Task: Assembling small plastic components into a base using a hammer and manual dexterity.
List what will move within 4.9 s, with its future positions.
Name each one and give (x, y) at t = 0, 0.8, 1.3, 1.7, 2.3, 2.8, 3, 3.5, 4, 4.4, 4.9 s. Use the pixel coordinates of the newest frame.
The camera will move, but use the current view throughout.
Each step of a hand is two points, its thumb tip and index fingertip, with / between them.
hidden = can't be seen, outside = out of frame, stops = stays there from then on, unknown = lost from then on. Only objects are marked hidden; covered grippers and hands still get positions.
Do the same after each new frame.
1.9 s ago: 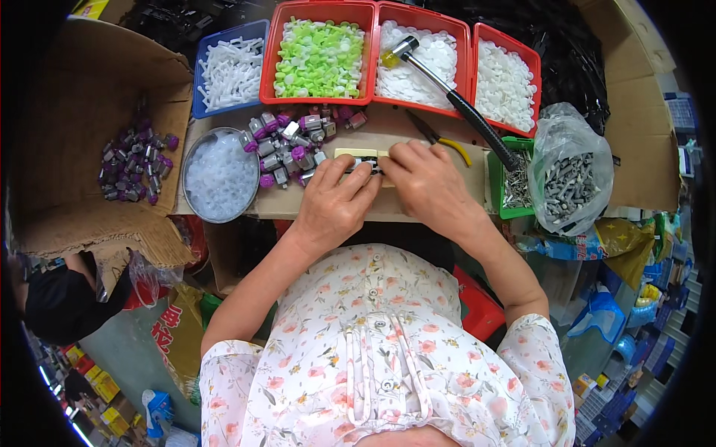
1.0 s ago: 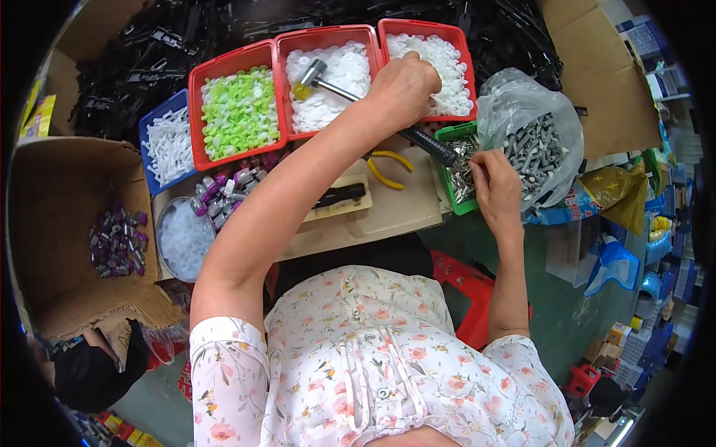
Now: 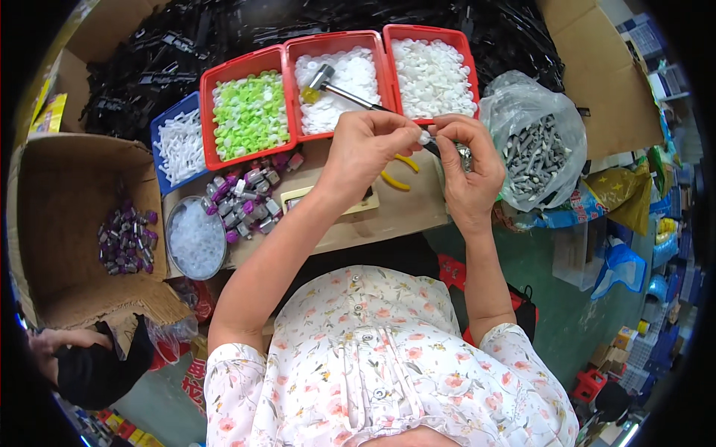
small white plastic gear: (424, 137) (390, 157) (371, 171) (356, 184) (342, 196) (333, 199) (333, 198) (332, 198) (327, 202) stops
thin metal pin: (433, 137) (395, 156) (373, 173) (358, 185) (345, 198) (337, 202) stops
left hand: (418, 129)/(419, 133) (384, 150)/(386, 155) (361, 163)/(365, 166) (344, 174)/(351, 178) (313, 208)/(310, 195) (329, 222)/(324, 203) (329, 222)/(324, 203) (330, 222)/(324, 203) (327, 227)/(332, 208) stops
right hand: (440, 135)/(442, 133) (404, 159)/(406, 152) (386, 178)/(383, 166) (370, 189)/(365, 179) (354, 199)/(352, 192) (344, 201)/(342, 194) (344, 201)/(343, 194) (345, 201)/(341, 194) (348, 201)/(344, 193) (348, 199)/(339, 187) (355, 205)/(335, 194)

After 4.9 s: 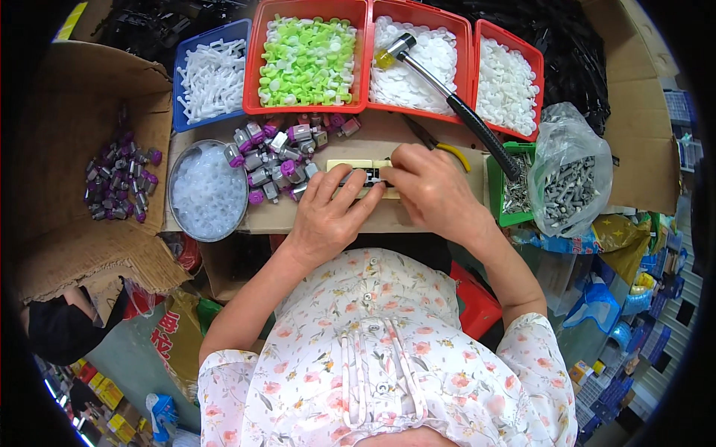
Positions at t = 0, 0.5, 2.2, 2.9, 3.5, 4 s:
right hand: (402, 189)/(385, 172) (403, 190)/(380, 173) (394, 186)/(392, 170) (383, 185)/(384, 164) (398, 187)/(386, 165) (453, 184)/(448, 163)

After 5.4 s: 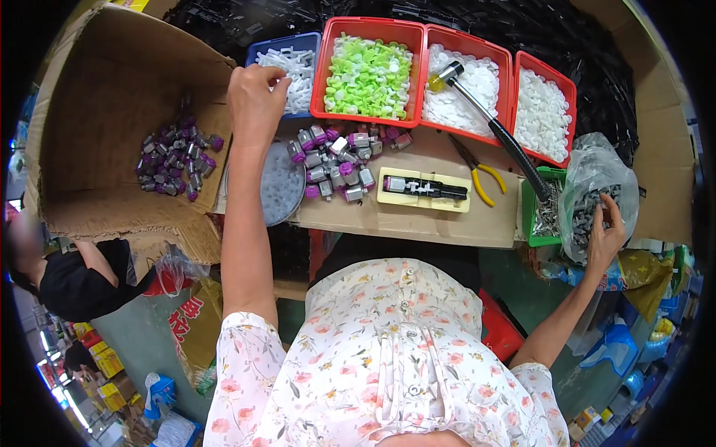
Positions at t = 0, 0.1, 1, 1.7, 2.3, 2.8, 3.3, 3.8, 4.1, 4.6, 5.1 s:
white plastic rod: hidden (274, 81) hidden (300, 161) (396, 186) (408, 188) (409, 197) (423, 198) (423, 198) (431, 186) (430, 186)
grey plastic lever piece: hidden hidden hidden (586, 196) (429, 196) (430, 202) (427, 203) (439, 203) (444, 205) (455, 192) (449, 190)
left hand: (286, 80)/(280, 76) (283, 80)/(276, 76) (270, 176)/(268, 163) (289, 168)/(283, 158) (383, 188)/(382, 175) (403, 191)/(406, 173) (408, 202)/(407, 188) (418, 201)/(418, 189) (419, 205)/(419, 186) (421, 216)/(425, 194) (420, 213)/(424, 192)
right hand: (600, 205)/(604, 195) (600, 204)/(603, 194) (592, 205)/(594, 194) (585, 206)/(588, 192) (440, 207)/(444, 190) (446, 215)/(444, 199) (446, 220)/(442, 204) (445, 224)/(452, 199) (457, 221)/(462, 200) (471, 208)/(474, 191) (460, 209)/(464, 191)

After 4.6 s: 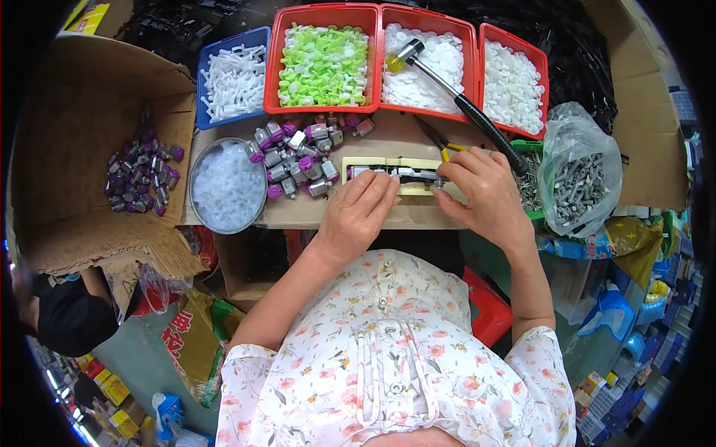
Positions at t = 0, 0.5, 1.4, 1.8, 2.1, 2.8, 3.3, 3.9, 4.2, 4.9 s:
left hand: (392, 204)/(394, 180) (391, 201)/(393, 179) (391, 203)/(393, 181) (399, 185)/(404, 166) (390, 190)/(402, 169) (388, 189)/(405, 171) (376, 196)/(381, 178) stops
right hand: (444, 191)/(445, 173) (432, 193)/(435, 173) (430, 192)/(431, 173) (429, 192)/(429, 172) (431, 194)/(431, 173) (434, 190)/(437, 174) (431, 189)/(431, 170) (436, 186)/(436, 170) (396, 193)/(394, 170) (441, 173)/(443, 145)

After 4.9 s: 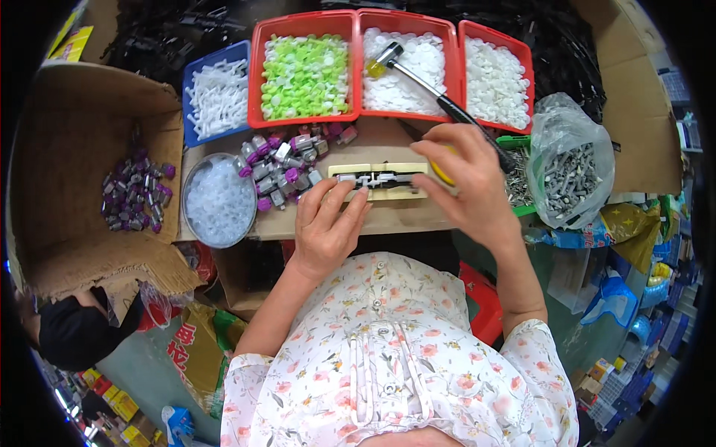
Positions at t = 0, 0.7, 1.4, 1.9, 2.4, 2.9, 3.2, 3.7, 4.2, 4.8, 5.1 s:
mallet with black handle and yellow tip: (439, 97) (439, 97) (439, 97) (439, 97) (439, 97) (439, 97) (439, 97) (439, 97) (439, 97) (435, 98) (488, 157)
black plastic cover shell: hidden hidden hidden (523, 124) (428, 220) (388, 219) (384, 186) (366, 182) (377, 181) (384, 180) (383, 179)
left hand: (359, 207)/(360, 191) (347, 205)/(352, 191) (353, 210)/(359, 194) (359, 209)/(367, 192) (383, 233)/(383, 201) (360, 220)/(366, 203) (323, 207)/(320, 185) (317, 209)/(315, 191) (372, 207)/(373, 187) (373, 199)/(383, 184) (373, 202)/(383, 181)
right hand: (422, 178)/(421, 149) (544, 86)/(548, 75) (552, 71)/(561, 68) (541, 131)/(543, 96) (434, 230)/(434, 207) (409, 236)/(411, 208) (405, 200)/(404, 175) (384, 195)/(382, 173) (385, 194)/(382, 171) (449, 124)/(455, 102) (492, 189)/(499, 167)

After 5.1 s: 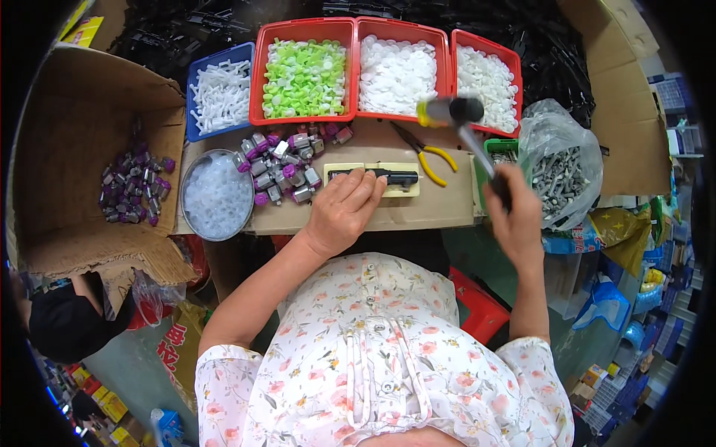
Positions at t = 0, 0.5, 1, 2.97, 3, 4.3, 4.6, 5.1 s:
mallet with black handle and yellow tip: (481, 156) (464, 212) (475, 207) (448, 205) (447, 206) (452, 220) (484, 218) (478, 208)
left hand: (370, 198)/(380, 178) (370, 198)/(381, 177) (369, 195)/(381, 178) (382, 211)/(388, 185) (381, 212)/(388, 186) (360, 197)/(364, 180) (371, 195)/(378, 179) (374, 194)/(380, 179)
right hand: (485, 188)/(492, 167) (474, 227)/(476, 204) (473, 222)/(474, 195) (448, 218)/(440, 189) (446, 218)/(439, 189) (463, 233)/(459, 207) (486, 230)/(491, 203) (483, 222)/(483, 197)

